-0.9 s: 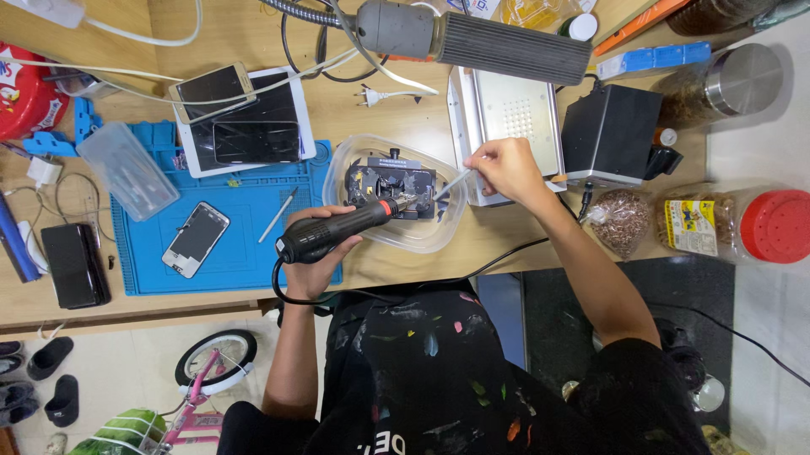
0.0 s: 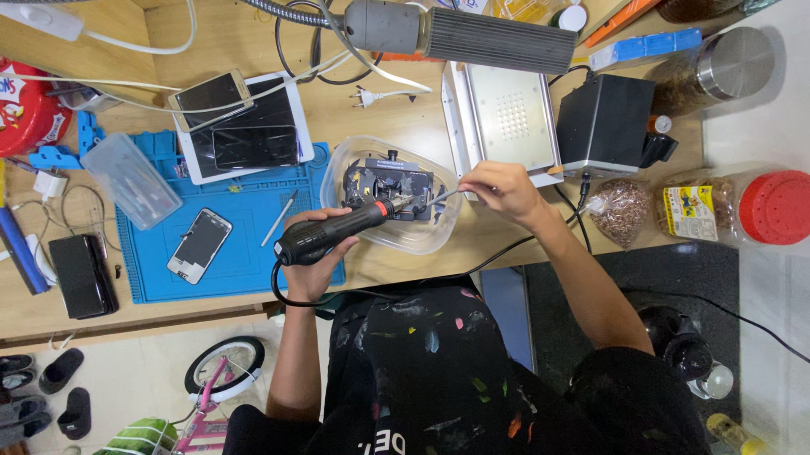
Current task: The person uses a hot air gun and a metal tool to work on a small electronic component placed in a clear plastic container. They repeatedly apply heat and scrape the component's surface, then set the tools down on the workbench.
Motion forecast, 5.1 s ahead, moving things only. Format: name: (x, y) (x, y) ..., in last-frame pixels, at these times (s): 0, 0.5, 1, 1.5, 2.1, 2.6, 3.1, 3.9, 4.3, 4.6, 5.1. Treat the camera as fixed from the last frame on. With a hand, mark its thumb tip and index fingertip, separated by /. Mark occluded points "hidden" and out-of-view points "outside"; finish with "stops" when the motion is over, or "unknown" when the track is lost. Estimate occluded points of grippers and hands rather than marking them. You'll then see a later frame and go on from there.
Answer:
black hot air gun with red ring: (335, 229) (339, 230) (334, 229) (334, 229) (334, 228) (334, 227) (332, 227) (303, 230) (334, 229) (339, 224) (342, 220)
thin metal scraping tool: (449, 193) (449, 196) (457, 211) (454, 200) (450, 202) (452, 205) (470, 215) (433, 251) (463, 218) (460, 224) (458, 224)
clear plastic container: (392, 195) (392, 195) (392, 195) (392, 195) (392, 195) (392, 195) (392, 195) (407, 202) stops
left hand: (358, 241)/(328, 216) (359, 242)/(328, 217) (355, 241)/(323, 216) (354, 241)/(326, 217) (354, 239)/(326, 215) (354, 240)/(324, 215) (353, 240)/(323, 215) (323, 243)/(284, 219) (356, 241)/(322, 215) (362, 238)/(330, 210) (362, 233)/(333, 207)
right hand: (462, 190)/(463, 184) (467, 178)/(469, 189) (478, 203)/(472, 201) (479, 193)/(475, 195) (474, 191)/(470, 197) (474, 194)/(472, 200) (496, 205)/(493, 209) (454, 243)/(454, 241) (481, 230)/(482, 226) (472, 238)/(476, 232) (462, 239)/(467, 233)

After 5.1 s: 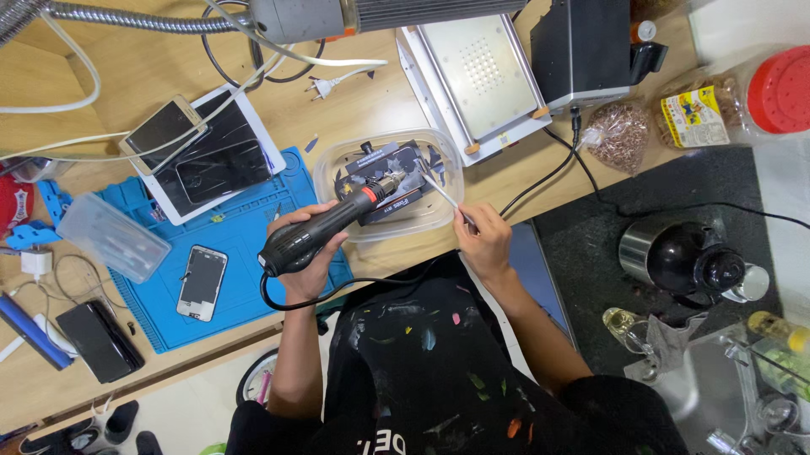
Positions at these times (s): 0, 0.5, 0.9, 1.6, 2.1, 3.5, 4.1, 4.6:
black hot air gun with red ring: (321, 226) (323, 224) (327, 219) (327, 219) (325, 220) (315, 221) (309, 222) (290, 246)
thin metal scraping tool: (447, 198) (451, 187) (454, 190) (455, 174) (449, 178) (440, 179) (443, 177) (481, 182)
left hand: (346, 235)/(308, 216) (347, 233)/(307, 212) (352, 228)/(311, 209) (354, 225)/(314, 204) (352, 223)/(313, 204) (343, 225)/(302, 208) (336, 225)/(297, 208) (319, 245)/(270, 240)
right hand: (455, 213)/(459, 206) (468, 201)/(470, 193) (473, 202)/(475, 196) (475, 180)/(475, 172) (459, 186)/(463, 179) (449, 183)/(450, 177) (451, 180)/(447, 177) (491, 192)/(491, 182)

